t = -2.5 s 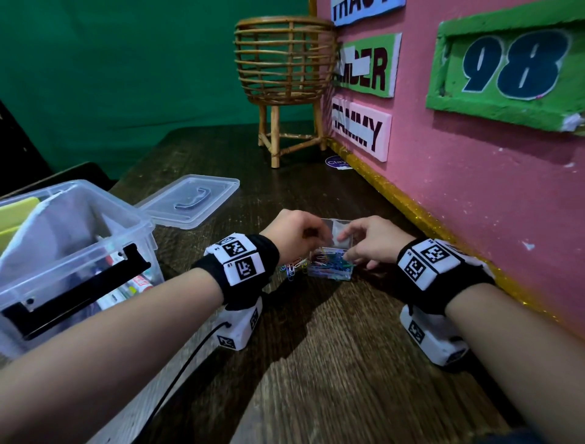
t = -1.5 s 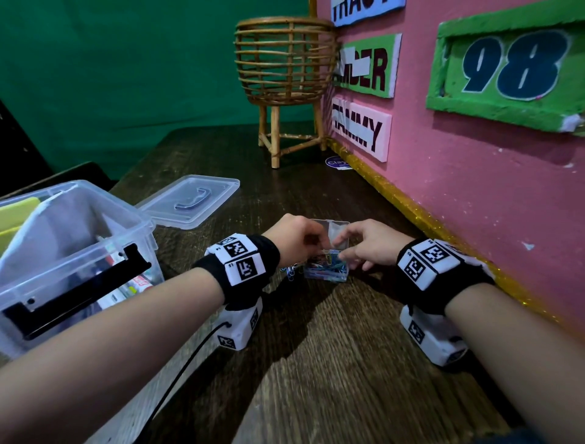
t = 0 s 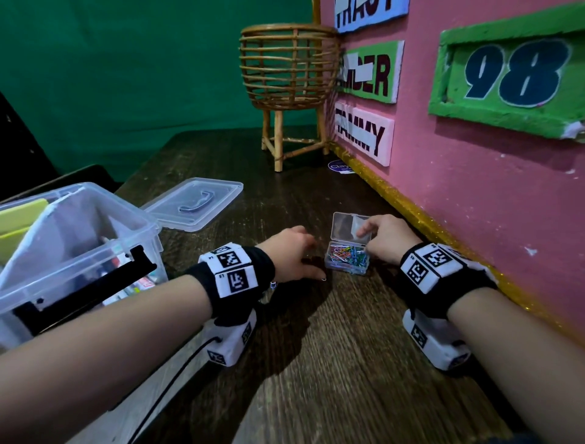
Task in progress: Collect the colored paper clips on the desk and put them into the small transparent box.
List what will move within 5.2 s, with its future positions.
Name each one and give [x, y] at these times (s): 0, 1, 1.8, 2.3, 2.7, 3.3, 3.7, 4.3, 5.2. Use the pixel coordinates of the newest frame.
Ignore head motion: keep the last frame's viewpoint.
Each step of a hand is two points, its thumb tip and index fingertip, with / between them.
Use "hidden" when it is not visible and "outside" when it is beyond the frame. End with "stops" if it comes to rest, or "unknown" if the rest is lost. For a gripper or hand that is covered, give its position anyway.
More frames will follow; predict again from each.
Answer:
small transparent hinged box: [348, 251] [336, 259] [324, 266] [322, 267] [321, 271] [329, 270] [324, 272] [324, 273] [328, 267]
colored paper clips: [293, 274] [293, 274] [250, 296] [275, 289] [318, 265] [324, 272] [324, 273] [322, 274] [267, 289]
left hand: [322, 275]/[317, 248] [312, 248]/[321, 246] [268, 298]/[277, 285] [285, 273]/[294, 270] [333, 249]/[338, 247] [324, 291]/[331, 269] [325, 266]/[331, 255] [329, 261]/[333, 255] [270, 300]/[283, 264]
right hand: [367, 249]/[357, 237] [354, 260]/[343, 245] [347, 268]/[336, 254] [345, 269]/[334, 254] [343, 268]/[330, 252] [345, 269]/[333, 254] [344, 269]/[333, 254] [333, 278]/[327, 254] [345, 248]/[336, 247]

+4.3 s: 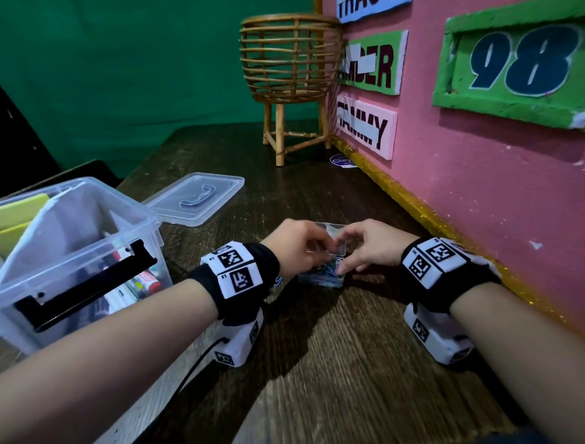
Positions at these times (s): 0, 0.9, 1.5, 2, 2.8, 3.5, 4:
colored paper clips: [324, 268] [268, 283] [273, 279] [308, 261] [284, 287] [296, 276] [325, 267]
left hand: [330, 256]/[335, 249] [271, 295]/[284, 259] [279, 275]/[281, 272] [310, 252]/[314, 246] [277, 298]/[291, 275] [292, 280]/[291, 278] [323, 247]/[322, 244]
right hand: [335, 272]/[328, 249] [347, 242]/[338, 241] [349, 245]/[338, 243] [348, 247]/[338, 244] [348, 246]/[338, 243] [345, 245]/[337, 243] [341, 228]/[349, 226]

